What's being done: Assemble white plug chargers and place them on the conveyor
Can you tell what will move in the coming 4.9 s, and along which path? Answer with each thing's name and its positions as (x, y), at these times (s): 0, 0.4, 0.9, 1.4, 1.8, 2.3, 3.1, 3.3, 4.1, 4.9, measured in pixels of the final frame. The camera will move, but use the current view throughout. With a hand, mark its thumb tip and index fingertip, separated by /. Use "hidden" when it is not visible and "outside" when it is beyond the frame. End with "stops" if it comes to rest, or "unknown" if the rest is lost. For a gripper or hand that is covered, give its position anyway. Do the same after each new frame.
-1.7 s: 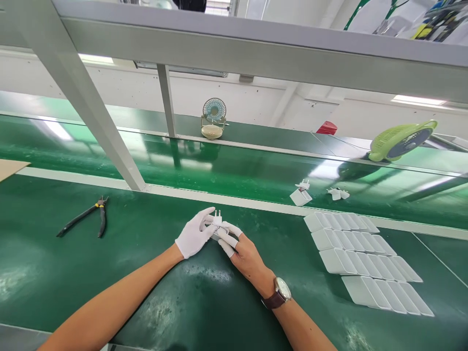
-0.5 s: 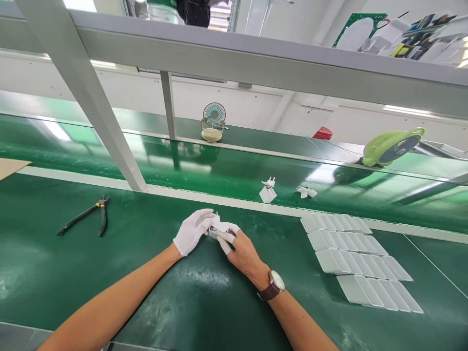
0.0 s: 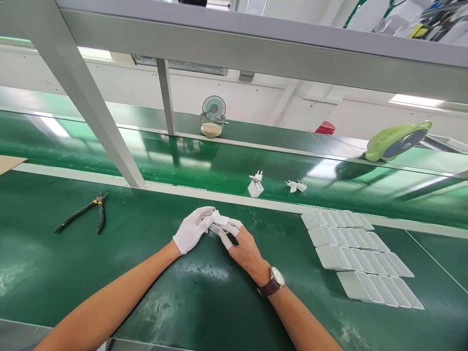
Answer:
white plug charger: (217, 222) (218, 225) (208, 228) (217, 226) (200, 191) (172, 163) (72, 149) stops
circuit board with white plug cap: (296, 186) (296, 186) (296, 186) (296, 186) (296, 186) (296, 186) (276, 199) (276, 213) (271, 227) (278, 240)
left hand: (211, 215)/(214, 208) (224, 239)/(220, 212) (226, 241)/(221, 215) (219, 234)/(218, 216) (201, 196)/(194, 192) (176, 167)/(168, 159) (238, 195)/(233, 190) (230, 212)/(226, 207) (303, 247)/(310, 238) (256, 213)/(254, 214)
right hand: (223, 232)/(217, 220) (228, 222)/(223, 222) (225, 224)/(218, 229) (224, 234)/(217, 220) (224, 236)/(223, 217) (222, 237)/(218, 226) (242, 216)/(243, 202) (242, 212)/(241, 201) (231, 224)/(232, 213) (230, 221)/(232, 213)

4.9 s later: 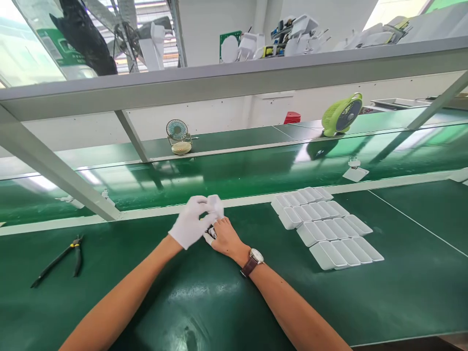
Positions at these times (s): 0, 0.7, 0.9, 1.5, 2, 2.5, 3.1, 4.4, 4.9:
circuit board with white plug cap: (212, 232) (191, 225) (184, 222) (162, 231) (163, 231) (164, 231) (165, 230) (169, 222) (169, 223)
white charger casing: (215, 206) (183, 226) (183, 230) (185, 236) (186, 237) (185, 237) (185, 237) (191, 233) (190, 236)
left hand: (214, 214)/(215, 215) (186, 235)/(183, 214) (184, 238)/(185, 217) (186, 239)/(188, 221) (185, 238)/(189, 222) (186, 236)/(189, 222) (186, 236)/(189, 222) (179, 228)/(177, 208) unknown
right hand: (203, 228)/(205, 220) (208, 231)/(205, 215) (208, 231)/(204, 213) (198, 243)/(189, 223) (198, 243)/(189, 224) (197, 243)/(189, 223) (197, 243)/(189, 223) (199, 238)/(190, 227) (200, 239)/(189, 229)

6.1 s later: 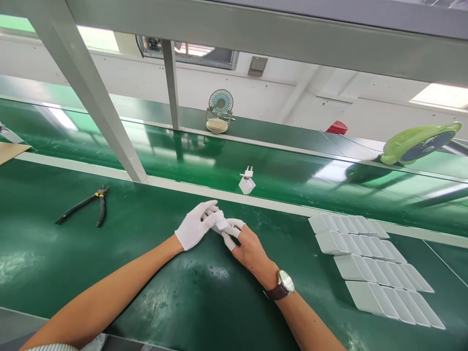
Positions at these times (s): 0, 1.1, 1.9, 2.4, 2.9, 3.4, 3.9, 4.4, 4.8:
circuit board with white plug cap: (217, 216) (240, 208) (235, 213) (226, 215) stops
white charger casing: (220, 225) (230, 225) stops
left hand: (215, 213)/(217, 203) (229, 236)/(227, 208) (229, 233)/(233, 212) (226, 228)/(225, 219) stops
right hand: (226, 234)/(217, 222) (238, 228)/(235, 214) (240, 228)/(234, 215) (236, 230)/(230, 219) (236, 230)/(235, 219) (236, 230)/(234, 225) (234, 232)/(235, 219) stops

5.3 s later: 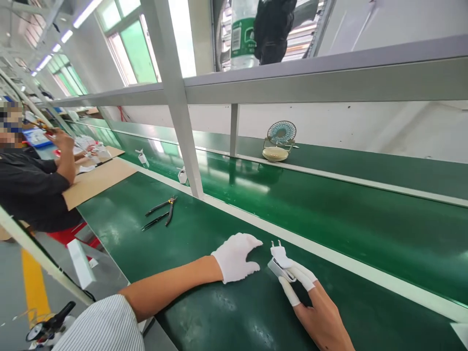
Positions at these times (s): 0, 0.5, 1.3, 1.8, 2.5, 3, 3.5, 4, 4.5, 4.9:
circuit board with white plug cap: (279, 254) (280, 254) (280, 253) (280, 252) (280, 254) (280, 254) (281, 254) (278, 253) (279, 254) (295, 261)
white charger casing: (280, 270) (280, 270) (280, 270) (281, 269) (280, 271) (280, 271) (282, 272) (279, 269) (278, 269) (297, 281)
black tweezers: (154, 221) (162, 218) (174, 213) (176, 210) (180, 211) (159, 199) (161, 203) stops
left hand: (257, 265)/(261, 243) (163, 216)/(165, 210) (184, 224)/(187, 226) (178, 215)/(174, 202) (179, 212)/(178, 216) (160, 200)/(160, 202) (154, 203)/(160, 202) (155, 204)/(159, 203) (242, 251)/(246, 240) (300, 289)/(299, 258)
right hand: (287, 279)/(285, 259) (285, 279)/(282, 261) (287, 283)/(284, 263) (285, 280)/(284, 260) (285, 280)/(284, 261) (285, 279)/(283, 259) (284, 281)/(287, 264) (285, 277)/(282, 258) (287, 279)/(277, 262) (309, 273)/(292, 259)

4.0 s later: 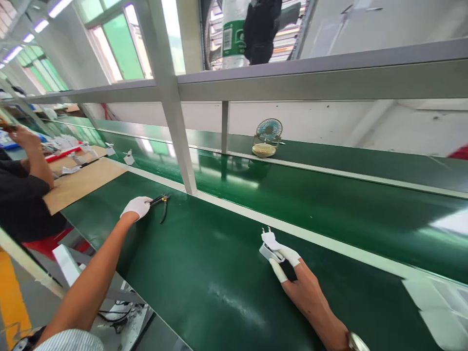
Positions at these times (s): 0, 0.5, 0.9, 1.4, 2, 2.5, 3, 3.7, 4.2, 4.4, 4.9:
circuit board with white plug cap: (269, 239) (270, 240) (285, 243) (273, 253) (280, 239) (276, 242) (270, 250) (288, 241) (278, 242) (278, 241) (264, 247)
white charger casing: (271, 253) (270, 254) (287, 261) (282, 261) (277, 253) (275, 256) (277, 256) (277, 250) (281, 256) (282, 255) (269, 256)
left hand: (149, 202)/(153, 201) (237, 240)/(241, 230) (289, 267)/(288, 240) (281, 264)/(283, 243) (256, 251)/(268, 238) (256, 253)/(268, 239) (279, 266)/(281, 241) (269, 260)/(272, 238) (254, 239)/(261, 239) (266, 249)/(265, 235) (273, 261)/(266, 251)
right hand: (277, 259)/(273, 244) (278, 261)/(269, 247) (297, 252)/(282, 243) (290, 251)/(277, 250) (285, 259)/(277, 245) (281, 259)/(272, 246) (285, 253)/(275, 245) (286, 256)/(285, 244) (309, 250)/(297, 241) (300, 250)/(291, 241) (286, 261)/(278, 244)

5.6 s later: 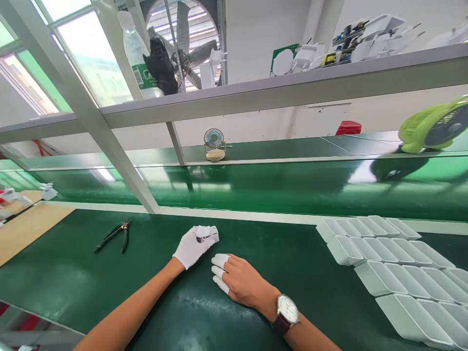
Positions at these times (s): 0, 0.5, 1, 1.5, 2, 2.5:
left hand: (213, 239)/(209, 233) (185, 220)/(186, 216) (212, 200)/(217, 206) (200, 233)/(215, 221) (213, 244)/(215, 225) (214, 242)/(214, 230)
right hand: (216, 275)/(214, 275) (220, 268)/(206, 268) (219, 268)/(212, 269) (238, 240)/(234, 239) (266, 227)/(262, 217) (286, 290)/(301, 266)

